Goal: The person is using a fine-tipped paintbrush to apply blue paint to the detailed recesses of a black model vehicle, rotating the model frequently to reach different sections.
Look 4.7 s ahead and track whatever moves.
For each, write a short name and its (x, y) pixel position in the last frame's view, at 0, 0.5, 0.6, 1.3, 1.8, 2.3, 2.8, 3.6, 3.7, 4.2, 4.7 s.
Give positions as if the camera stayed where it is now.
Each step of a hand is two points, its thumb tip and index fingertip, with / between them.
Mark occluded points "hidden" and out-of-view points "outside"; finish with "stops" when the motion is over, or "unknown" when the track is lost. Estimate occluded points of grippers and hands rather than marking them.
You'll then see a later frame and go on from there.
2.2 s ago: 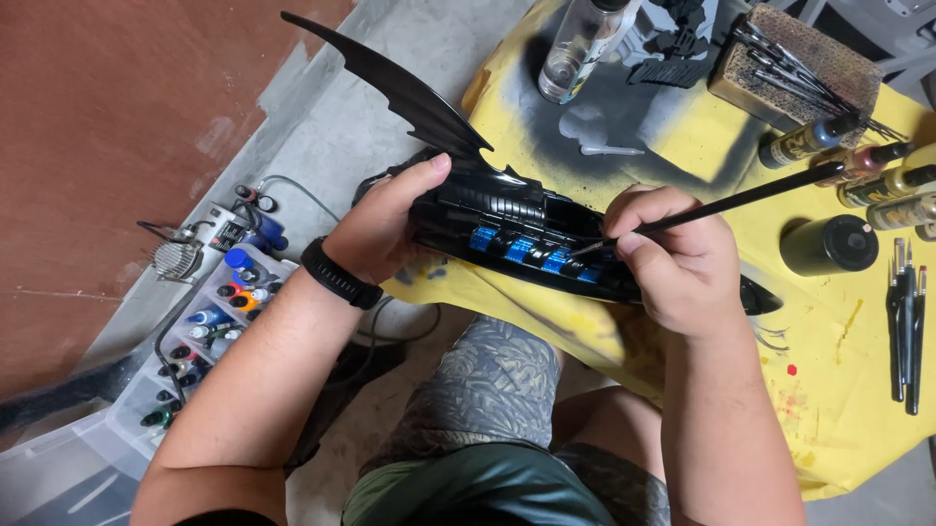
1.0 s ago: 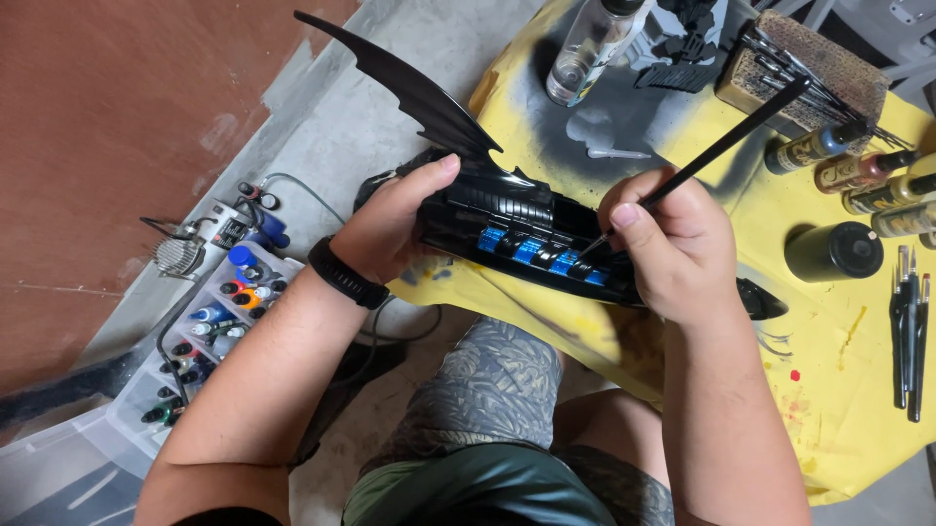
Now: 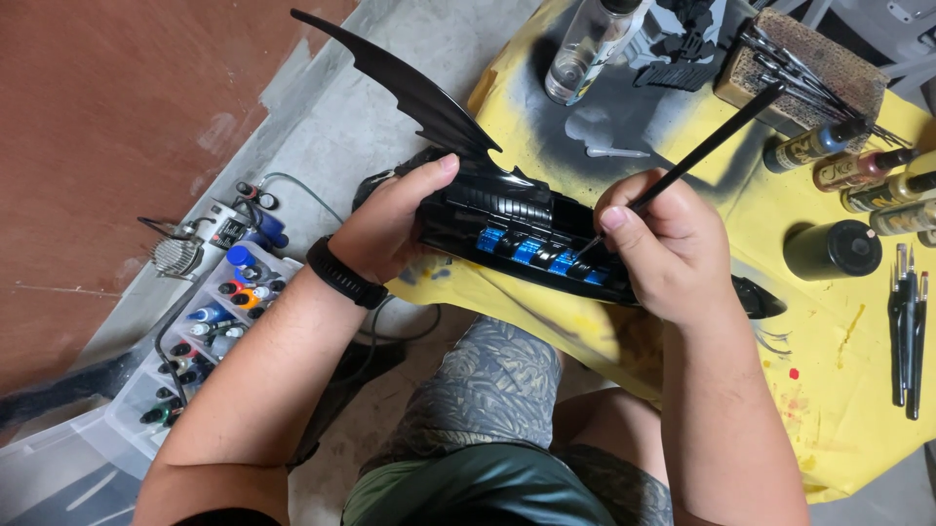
black model vehicle with fin and blue details: (556, 238) (555, 238) (555, 240) (565, 250) (584, 269) (604, 291) (611, 296) (609, 272) (607, 272) stops
fine-tipped black paintbrush: (679, 169) (681, 169) (675, 173) (870, 297) (893, 429) (926, 486) (812, 490) (709, 427) (702, 425) (688, 421) (681, 419)
left hand: (467, 155)/(480, 176) (465, 157)/(481, 178) (465, 157)/(480, 179) (452, 185)/(483, 186) (450, 264)/(465, 197) (454, 352)/(449, 246) (474, 376)/(459, 266) (502, 335)/(478, 257) (499, 333)/(476, 257) (509, 311)/(485, 257) (510, 314)/(485, 256)
right hand: (608, 204)/(607, 222) (610, 203)/(610, 221) (606, 205)/(606, 223) (887, 302)/(844, 282) (900, 438)/(873, 412) (928, 482)/(912, 468) (759, 449)/(777, 442) (660, 374)/(666, 379) (653, 370)/(661, 377) (643, 361)/(648, 367) (638, 356)/(642, 363)

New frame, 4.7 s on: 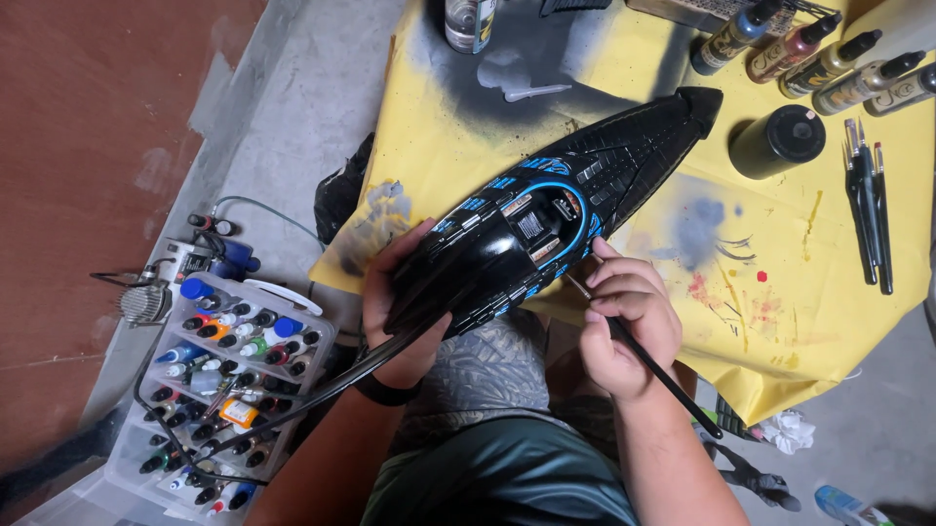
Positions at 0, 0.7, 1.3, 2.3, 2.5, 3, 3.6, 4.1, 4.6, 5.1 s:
black model vehicle with fin and blue details: (538, 225) (538, 225) (537, 222) (552, 223) (555, 211) (556, 204) (543, 208) stops
fine-tipped black paintbrush: (643, 355) (639, 354) (681, 356) (884, 272) (925, 202) (907, 187) (682, 320) (659, 343) (662, 340) (640, 348)
left hand: (455, 288)/(413, 234) (452, 284)/(411, 235) (446, 297)/(408, 234) (453, 309)/(421, 235) (458, 295)/(425, 227) (457, 281)/(428, 218) (460, 285)/(419, 219) (447, 266)/(421, 220) (445, 259)/(422, 220) (435, 255)/(430, 224)
right hand: (589, 301)/(596, 306) (589, 300)/(592, 305) (631, 308)/(634, 311) (845, 232)/(858, 227) (891, 175)/(905, 161) (869, 155)/(862, 159) (638, 298)/(657, 293) (604, 313)/(612, 309) (602, 309)/(606, 306) (582, 311)/(586, 305)

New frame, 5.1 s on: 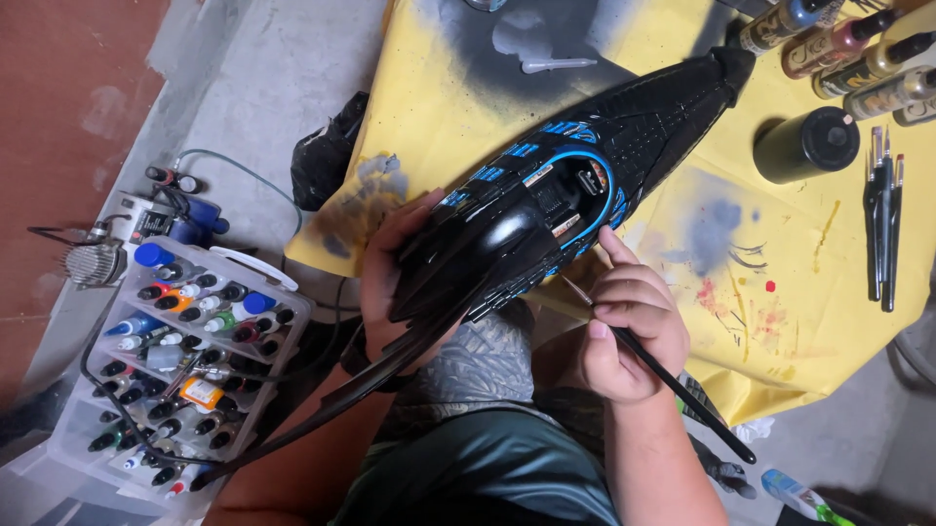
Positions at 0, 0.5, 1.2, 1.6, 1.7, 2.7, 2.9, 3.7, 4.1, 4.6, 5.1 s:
fine-tipped black paintbrush: (657, 367) (647, 375) (637, 378) (634, 377) (633, 377) (637, 377) (638, 378) (651, 373) stops
left hand: (432, 244)/(429, 208) (412, 240)/(421, 207) (408, 246)/(422, 214) (408, 242)/(420, 209) (409, 242)/(420, 209) (404, 225)/(421, 198) (411, 243)/(422, 211) (411, 241)/(419, 209) (410, 245)/(421, 211) (415, 246)/(420, 210) (408, 251)/(416, 210)
right hand: (595, 320)/(600, 314) (589, 317)/(592, 308) (581, 313)/(583, 306) stops

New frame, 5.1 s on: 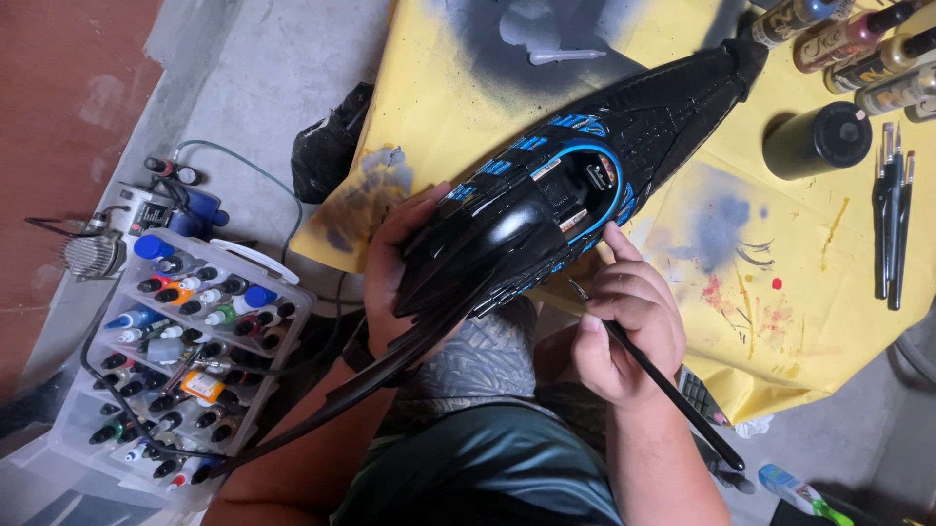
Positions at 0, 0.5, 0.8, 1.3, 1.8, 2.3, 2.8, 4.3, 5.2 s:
black model vehicle with fin and blue details: (563, 191) (563, 192) (563, 191) (563, 191) (563, 189) (570, 187) (569, 191) (567, 191) (544, 201)
fine-tipped black paintbrush: (652, 371) (658, 368) (655, 368) (654, 368) (684, 359) (682, 365) (676, 369) (701, 364) outside
left hand: (411, 245)/(421, 203) (415, 241)/(425, 205) (417, 243)/(425, 204) (417, 233)/(425, 202) (459, 242)/(427, 189) (460, 273)/(422, 198) (458, 279)/(420, 195) (460, 270)/(422, 191) (408, 219)/(405, 157)
right hand: (590, 311)/(590, 306) (591, 311)/(592, 305) (588, 310)/(590, 303) (589, 312)/(589, 304) (610, 309)/(610, 304) (605, 309)/(605, 304) (601, 312)/(600, 306) (623, 318)/(621, 311) outside

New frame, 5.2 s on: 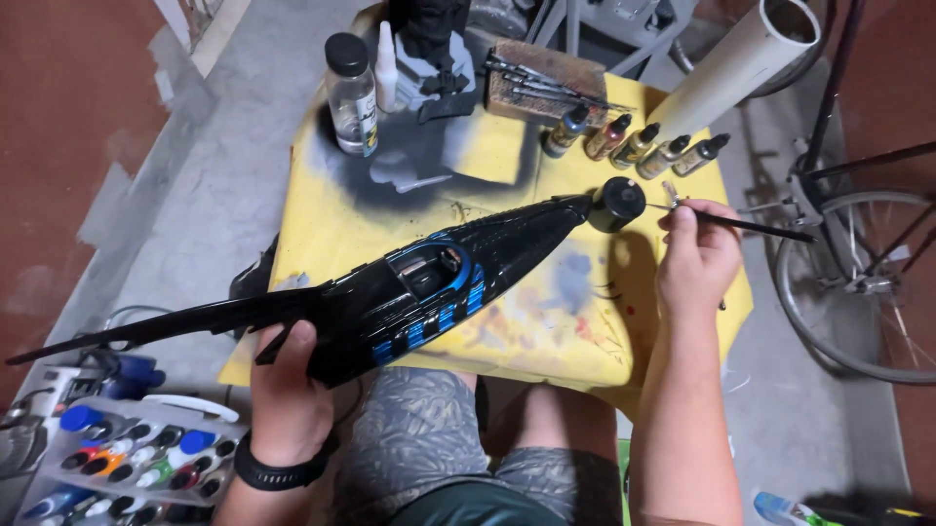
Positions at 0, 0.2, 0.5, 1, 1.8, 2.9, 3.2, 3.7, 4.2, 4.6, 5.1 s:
black model vehicle with fin and blue details: (417, 286) (416, 285) (409, 289) (376, 303) stops
fine-tipped black paintbrush: (728, 222) (715, 207) (709, 209) (490, 221) (487, 251) (468, 261) stops
left hand: (306, 322)/(302, 277) (304, 322)/(306, 277) (293, 317)/(297, 330) (280, 295)/(292, 289) (269, 296)/(300, 286) (269, 295)/(297, 292) stops
right hand: (687, 209)/(690, 206) (674, 199)/(672, 195) (687, 199)/(688, 196) (422, 273)/(424, 277) (439, 274)/(435, 272) (418, 293)/(416, 287) stops

